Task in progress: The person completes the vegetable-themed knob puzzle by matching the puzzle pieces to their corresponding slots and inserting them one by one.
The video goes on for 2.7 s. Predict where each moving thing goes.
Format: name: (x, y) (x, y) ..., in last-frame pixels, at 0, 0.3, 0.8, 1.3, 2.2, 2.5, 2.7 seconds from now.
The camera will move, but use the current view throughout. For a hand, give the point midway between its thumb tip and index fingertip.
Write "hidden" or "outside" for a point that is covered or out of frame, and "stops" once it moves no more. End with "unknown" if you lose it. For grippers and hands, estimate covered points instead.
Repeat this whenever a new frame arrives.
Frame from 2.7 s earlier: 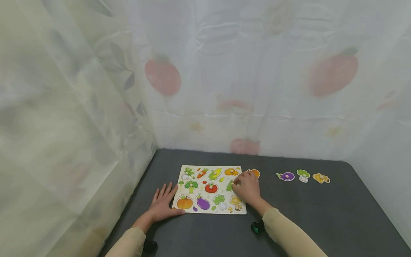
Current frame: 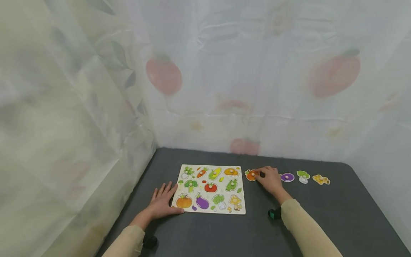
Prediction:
orange pumpkin puzzle piece: (252, 175) (251, 175) (251, 175) (251, 175) (252, 173) (242, 172) (232, 176)
right hand: (251, 175) (250, 175) (250, 175) (250, 175) (250, 174) (240, 175) (231, 177)

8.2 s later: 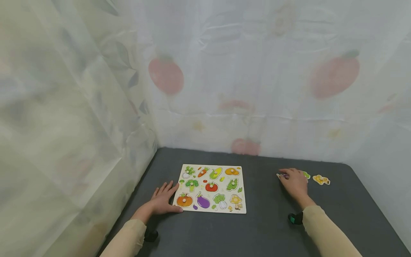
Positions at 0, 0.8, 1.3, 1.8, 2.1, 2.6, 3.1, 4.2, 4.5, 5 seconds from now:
purple eggplant puzzle piece: (285, 176) (286, 177) (286, 177) (286, 177) (286, 178) (285, 178) (285, 178) (241, 181) (223, 190) (204, 201)
right hand: (277, 174) (284, 177) (284, 178) (284, 178) (284, 179) (284, 178) (284, 179) (238, 184) (219, 193) (202, 203)

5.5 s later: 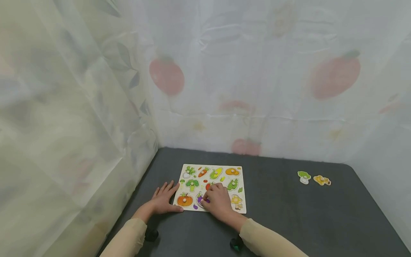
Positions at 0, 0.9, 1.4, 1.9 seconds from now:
right hand: (198, 202) (197, 202) (197, 203) (208, 191)

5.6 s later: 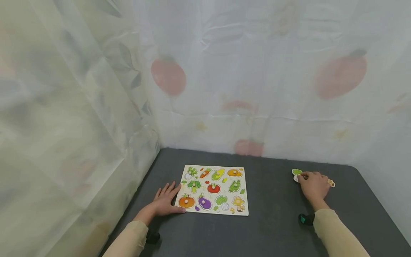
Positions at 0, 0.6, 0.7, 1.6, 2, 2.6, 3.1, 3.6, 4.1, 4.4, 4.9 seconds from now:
green and white cabbage puzzle piece: (297, 175) (265, 175) (261, 176) (236, 194) (231, 197) (226, 200) (223, 202) stops
right hand: (298, 177) (264, 177) (260, 178) (233, 195) (227, 199) (223, 201) (221, 204) stops

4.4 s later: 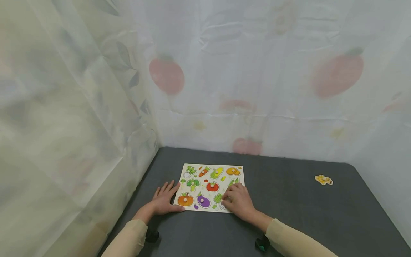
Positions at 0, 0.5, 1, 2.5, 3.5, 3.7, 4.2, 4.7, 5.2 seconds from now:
yellow mushroom puzzle piece: (324, 180) (324, 180) (324, 180) (323, 180) (320, 179) (318, 180) (314, 182) (313, 183) (309, 183)
right hand: (217, 203) (217, 203) (236, 185) (326, 183) (325, 181) (322, 181) (318, 183) (316, 184) (310, 184)

